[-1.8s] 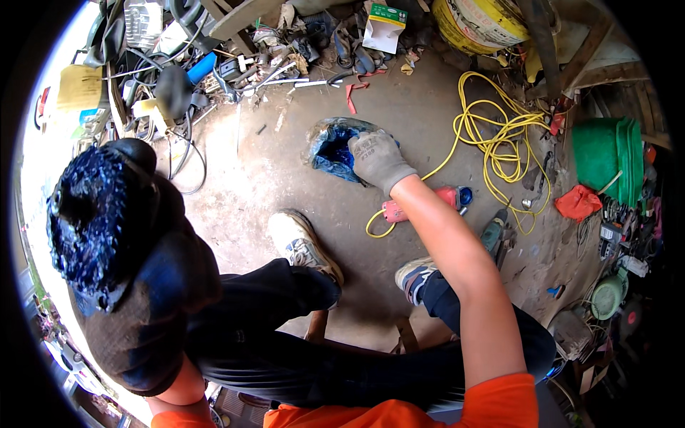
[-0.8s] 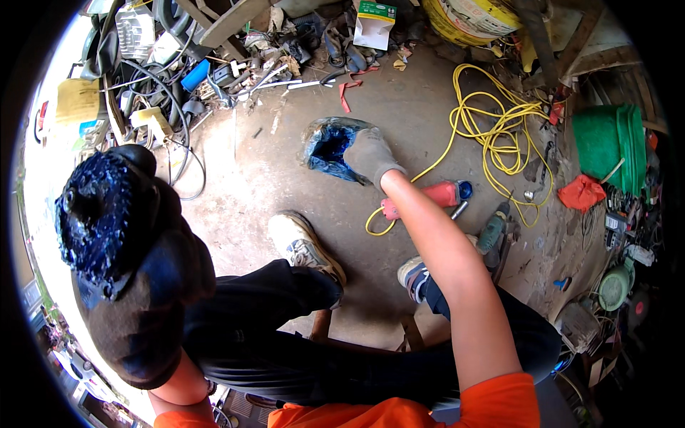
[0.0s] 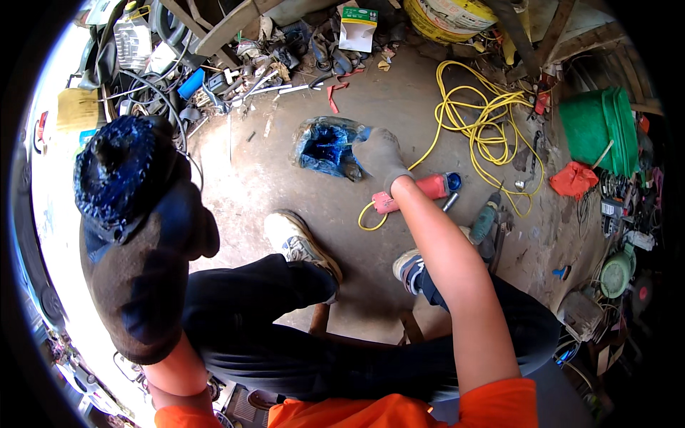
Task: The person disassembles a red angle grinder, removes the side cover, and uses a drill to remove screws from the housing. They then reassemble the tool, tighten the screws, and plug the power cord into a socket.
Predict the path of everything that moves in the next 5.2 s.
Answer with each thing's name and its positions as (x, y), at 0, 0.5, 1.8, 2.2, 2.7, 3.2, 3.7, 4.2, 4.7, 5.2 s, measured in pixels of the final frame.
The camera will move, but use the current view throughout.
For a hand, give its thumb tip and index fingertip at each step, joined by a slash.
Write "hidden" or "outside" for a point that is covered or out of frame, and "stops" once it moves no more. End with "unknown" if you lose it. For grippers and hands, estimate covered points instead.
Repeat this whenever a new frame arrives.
greased gear and spindle assembly: (120, 174) (122, 183) (150, 146) (140, 153) (186, 130) (194, 120) (163, 134) (167, 129) stops
thin grease applicator stick: hidden hidden (367, 145) (488, 187) hidden hidden hidden (446, 200) hidden hidden
left hand: (176, 200)/(152, 149) (178, 203)/(163, 145) (188, 177)/(189, 122) (171, 177)/(174, 133) (214, 149)/(219, 109) (216, 146)/(224, 102) (189, 154)/(195, 112) (191, 156)/(196, 107) (198, 153)/(202, 103) (195, 152)/(201, 105)
right hand: (359, 142)/(365, 141) (337, 151)/(336, 148) (396, 136)/(399, 140) (510, 198)/(509, 197) (465, 210)/(467, 206) (449, 220)/(451, 210) (459, 218)/(461, 211) (452, 216)/(453, 211) (464, 220)/(463, 211) (457, 215)/(458, 207)

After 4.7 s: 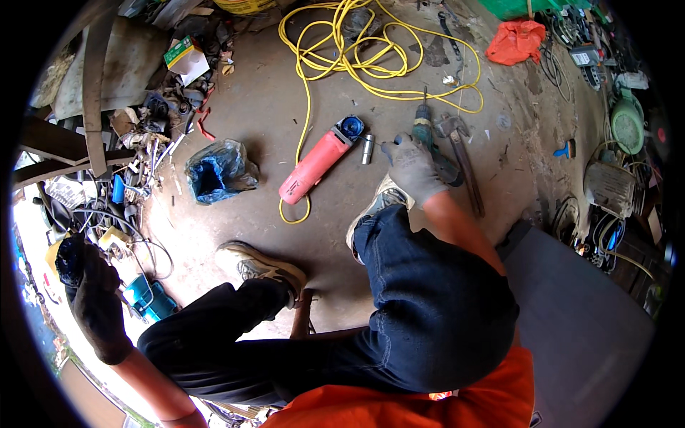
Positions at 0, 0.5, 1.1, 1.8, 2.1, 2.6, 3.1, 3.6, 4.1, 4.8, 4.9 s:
right hand: (392, 157)/(387, 148) (383, 157)/(380, 147) (380, 157)/(378, 147) (381, 150)/(384, 151) (385, 162)/(380, 153) (378, 172)/(376, 165) (387, 159)/(382, 154) (385, 158)/(378, 152) (385, 137)/(386, 139) (375, 154)/(380, 147) (378, 146)/(385, 146)

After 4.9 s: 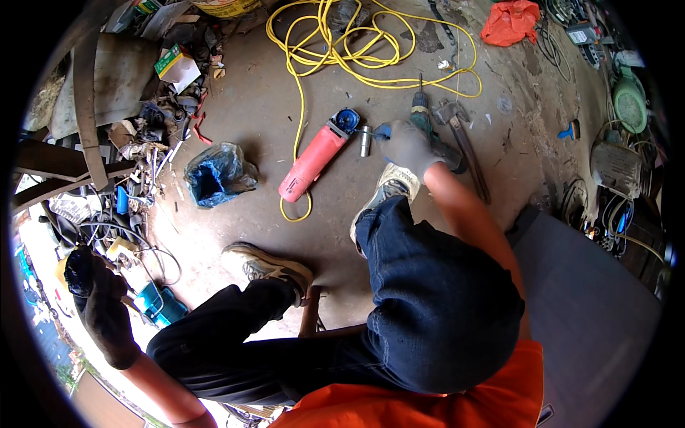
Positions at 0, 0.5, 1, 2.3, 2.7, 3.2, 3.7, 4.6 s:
greased gear and spindle assembly: (79, 271) (80, 269) (76, 271) (195, 216) (181, 213) (184, 226) (192, 186) (284, 151)
plastic bag of blue grease: (221, 174) (221, 174) (221, 174) (221, 174) (228, 174) (216, 177) (211, 171) (203, 182)
thin grease applicator stick: (362, 132) (369, 132) (326, 125) hidden hidden hidden hidden hidden
left hand: (93, 272)/(86, 248) (93, 269)/(86, 245) (91, 277)/(85, 251) (202, 213)/(201, 208) (192, 216)/(193, 197) (197, 221)/(194, 211) (204, 183)/(213, 169) (312, 167)/(305, 124)
right hand: (380, 137)/(388, 136) (389, 142)/(387, 140) (360, 129)/(359, 134) (236, 168)/(257, 158) (253, 175)/(257, 168) (230, 188)/(226, 180) (228, 176)/(225, 146) (302, 179)/(295, 131)

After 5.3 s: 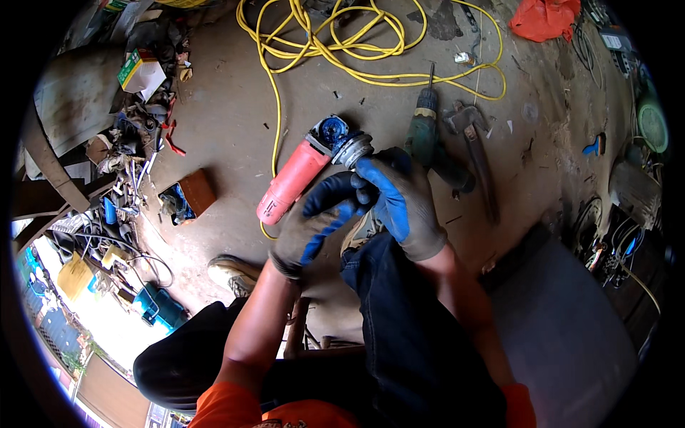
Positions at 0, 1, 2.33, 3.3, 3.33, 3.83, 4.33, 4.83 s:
greased gear and spindle assembly: (352, 150) (333, 135) stops
red angle grinder: (300, 173) (308, 170) (304, 172) (289, 179) (289, 179) (292, 172) (290, 173) (300, 160)
teal cordless drill: (424, 135) (424, 135) (424, 135) (424, 135) (424, 135) (424, 135) (415, 144) (461, 160)
small dark screw: (265, 125) (265, 125) (265, 125) (265, 125) (265, 125) (265, 125) (265, 125) (285, 138)
left hand: (349, 209)/(350, 179) (326, 177)/(304, 134) (331, 172)/(305, 132) (344, 153)/(319, 123) (344, 153)/(320, 123) (350, 143)/(324, 112) (344, 142)/(317, 112) (270, 125)/(263, 121)
right hand: (366, 163)/(364, 164) (338, 149)/(358, 141) (330, 140)/(356, 131) (346, 140)/(336, 119) (345, 139)/(336, 118) (469, 148)/(482, 126) (444, 174)/(453, 138) (438, 180)/(457, 154)

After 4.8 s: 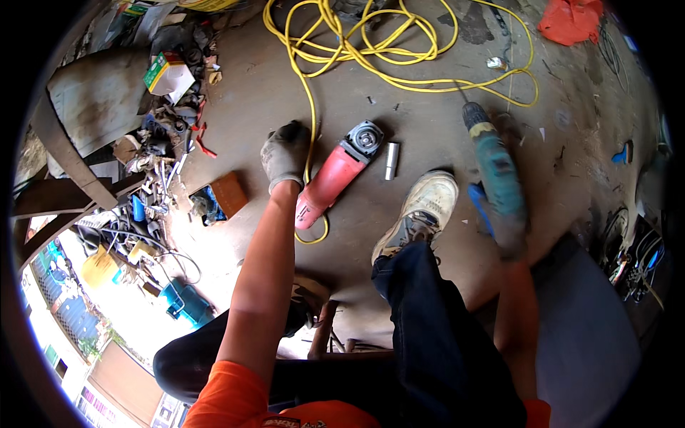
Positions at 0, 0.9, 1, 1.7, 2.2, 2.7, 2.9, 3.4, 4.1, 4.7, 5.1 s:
red angle grinder: (336, 175) (336, 175) (336, 175) (334, 187) (333, 189) (330, 190) (326, 188) (318, 184) stops
teal cordless drill: (497, 171) (486, 247) (488, 244) (438, 173) (403, 171) (357, 177) (333, 185) (310, 187) (346, 179) (363, 172) (348, 178)
small dark screw: (318, 144) (366, 176) (366, 175) hidden hidden hidden hidden hidden hidden hidden hidden
left hand: (304, 129)/(297, 124) (356, 183)/(361, 152) (358, 183)/(363, 153) (384, 141)/(400, 115) (392, 154)/(396, 112) (391, 156)/(398, 112) (387, 153)/(385, 104) (391, 147)/(370, 100) stops
right hand: (472, 189)/(491, 162) (480, 280)/(495, 246) (480, 277)/(495, 246) (482, 205)/(484, 154) (471, 207)/(474, 154) (466, 204)/(464, 143) (462, 200)/(451, 136) (461, 187)/(449, 144) (449, 180)/(444, 127) (447, 170)/(440, 128) (435, 174)/(435, 125)

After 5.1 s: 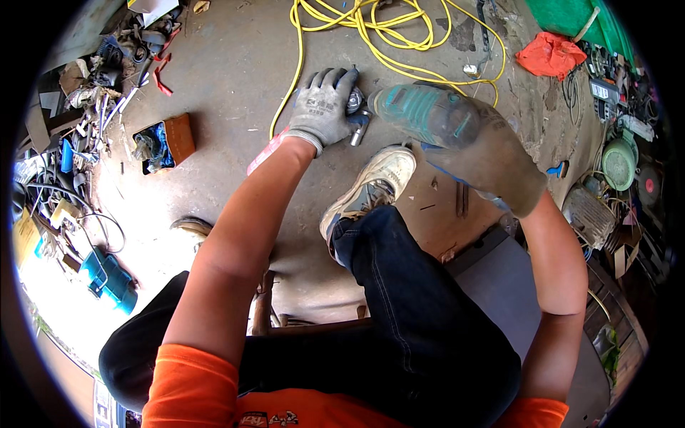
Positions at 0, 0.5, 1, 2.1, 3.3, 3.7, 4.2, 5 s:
greased gear and spindle assembly: (354, 101) (344, 112) (344, 112) (344, 112) (344, 112) (344, 112) (344, 112) hidden
red angle grinder: (290, 139) (292, 156) stops
teal cordless drill: (426, 113) (447, 156) hidden hidden (425, 186) (425, 186) (425, 186) hidden
left hand: (361, 115)/(353, 71) (326, 134)/(322, 59) unknown
right hand: (432, 141)/(435, 101) (441, 172)/(452, 136) (442, 145)/(470, 112) unknown

